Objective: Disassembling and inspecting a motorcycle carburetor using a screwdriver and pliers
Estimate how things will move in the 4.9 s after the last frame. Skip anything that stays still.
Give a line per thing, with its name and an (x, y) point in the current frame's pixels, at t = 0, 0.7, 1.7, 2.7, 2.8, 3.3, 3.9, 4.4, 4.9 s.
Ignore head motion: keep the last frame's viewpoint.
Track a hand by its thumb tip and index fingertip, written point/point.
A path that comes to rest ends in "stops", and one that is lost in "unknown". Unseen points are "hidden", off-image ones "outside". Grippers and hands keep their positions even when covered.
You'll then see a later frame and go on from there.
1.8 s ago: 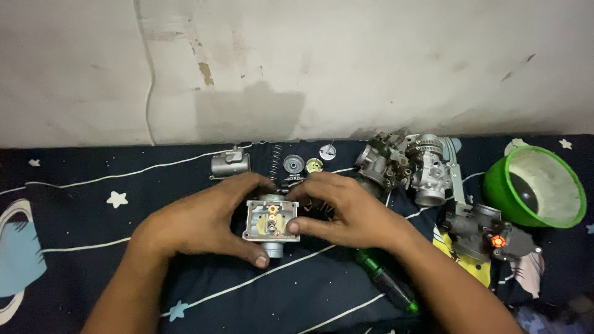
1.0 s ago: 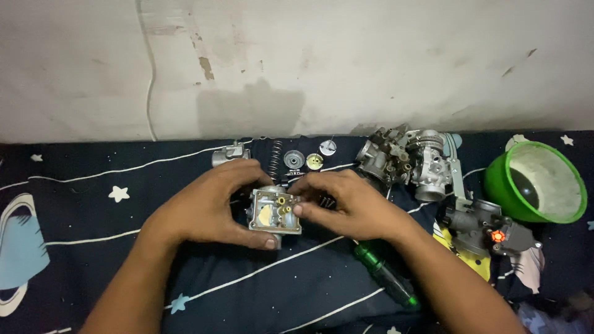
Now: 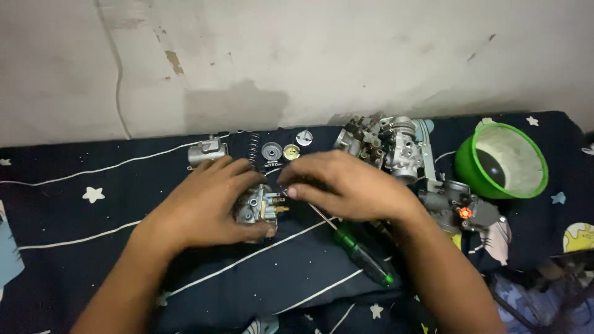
pliers with green and black handles: hidden (383, 222) (397, 220) (346, 211) (344, 211) (338, 210) stops
left hand: (274, 239)/(261, 192) (350, 248)/(346, 210) (358, 253)/(363, 175) (285, 243)/(284, 188) (283, 239)/(283, 189) (281, 235)/(282, 189) stops
right hand: (288, 192)/(281, 186) (381, 235)/(393, 222) (407, 244)/(417, 231) (360, 231)/(366, 216) (359, 232)/(368, 219) (354, 231)/(364, 214) (354, 231)/(366, 215) (352, 232)/(365, 222) (349, 234)/(365, 219)

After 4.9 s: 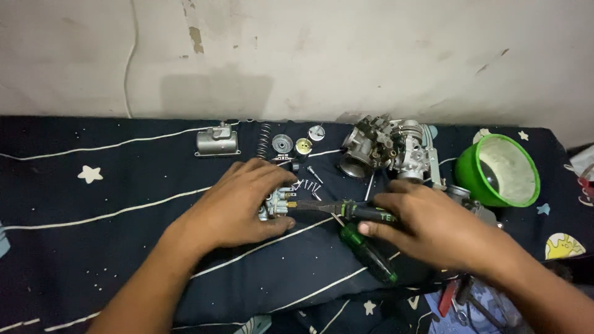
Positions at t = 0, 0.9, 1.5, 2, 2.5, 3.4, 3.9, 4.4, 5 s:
silver carburetor body: (275, 202) (276, 203) (275, 203) (276, 206) (270, 209) (261, 214) (261, 214) (275, 221) (269, 222)
pliers with green and black handles: (349, 210) (348, 212) (347, 208) (347, 209) (374, 219) (409, 228) (413, 235) stops
small brass jet: (297, 204) (296, 206) (298, 205) (298, 207) hidden hidden hidden hidden (293, 239)
left hand: (291, 228)/(296, 182) (286, 225)/(293, 188) (286, 222)/(290, 189) (295, 228)/(300, 188) (332, 237)/(333, 191) (373, 251)/(371, 213) (354, 242)/(345, 212) (305, 231)/(298, 204) (299, 228)/(293, 210)
right hand: (363, 231)/(376, 217) (366, 239)/(371, 211) (396, 212)/(374, 192) (381, 233)/(373, 211) (382, 248)/(407, 233) (407, 252)/(426, 248) (374, 240)/(382, 233) (302, 245)/(312, 244) (291, 244)/(300, 245)

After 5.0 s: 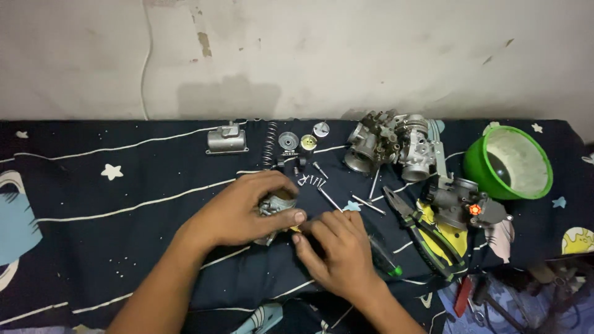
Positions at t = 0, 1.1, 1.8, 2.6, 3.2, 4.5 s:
small brass jet: (298, 229) (298, 233) (302, 222) (306, 209) stops
left hand: (303, 217)/(298, 201) (286, 222)/(287, 184) (283, 216)/(283, 182) (279, 217)/(278, 174) stops
right hand: (296, 234)/(306, 235) (292, 236)/(301, 232) (300, 228)/(303, 226) (304, 214)/(303, 211) stops

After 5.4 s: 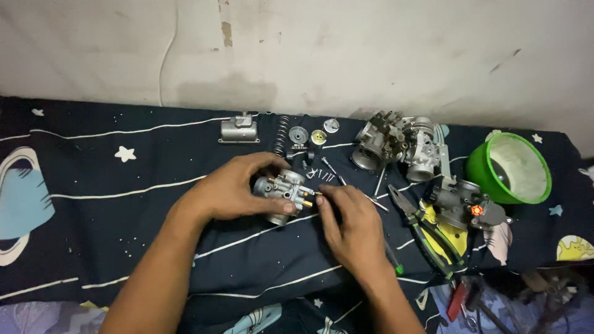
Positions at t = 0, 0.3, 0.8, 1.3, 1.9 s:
left hand: (291, 212)/(290, 171) (290, 208)/(290, 174) (289, 204)/(289, 174) (291, 202)/(290, 172) (292, 196)/(290, 169)
right hand: (318, 198)/(318, 191) (327, 194)/(326, 185) (322, 186)/(317, 179) (320, 187)/(316, 178) (318, 199)/(311, 193)

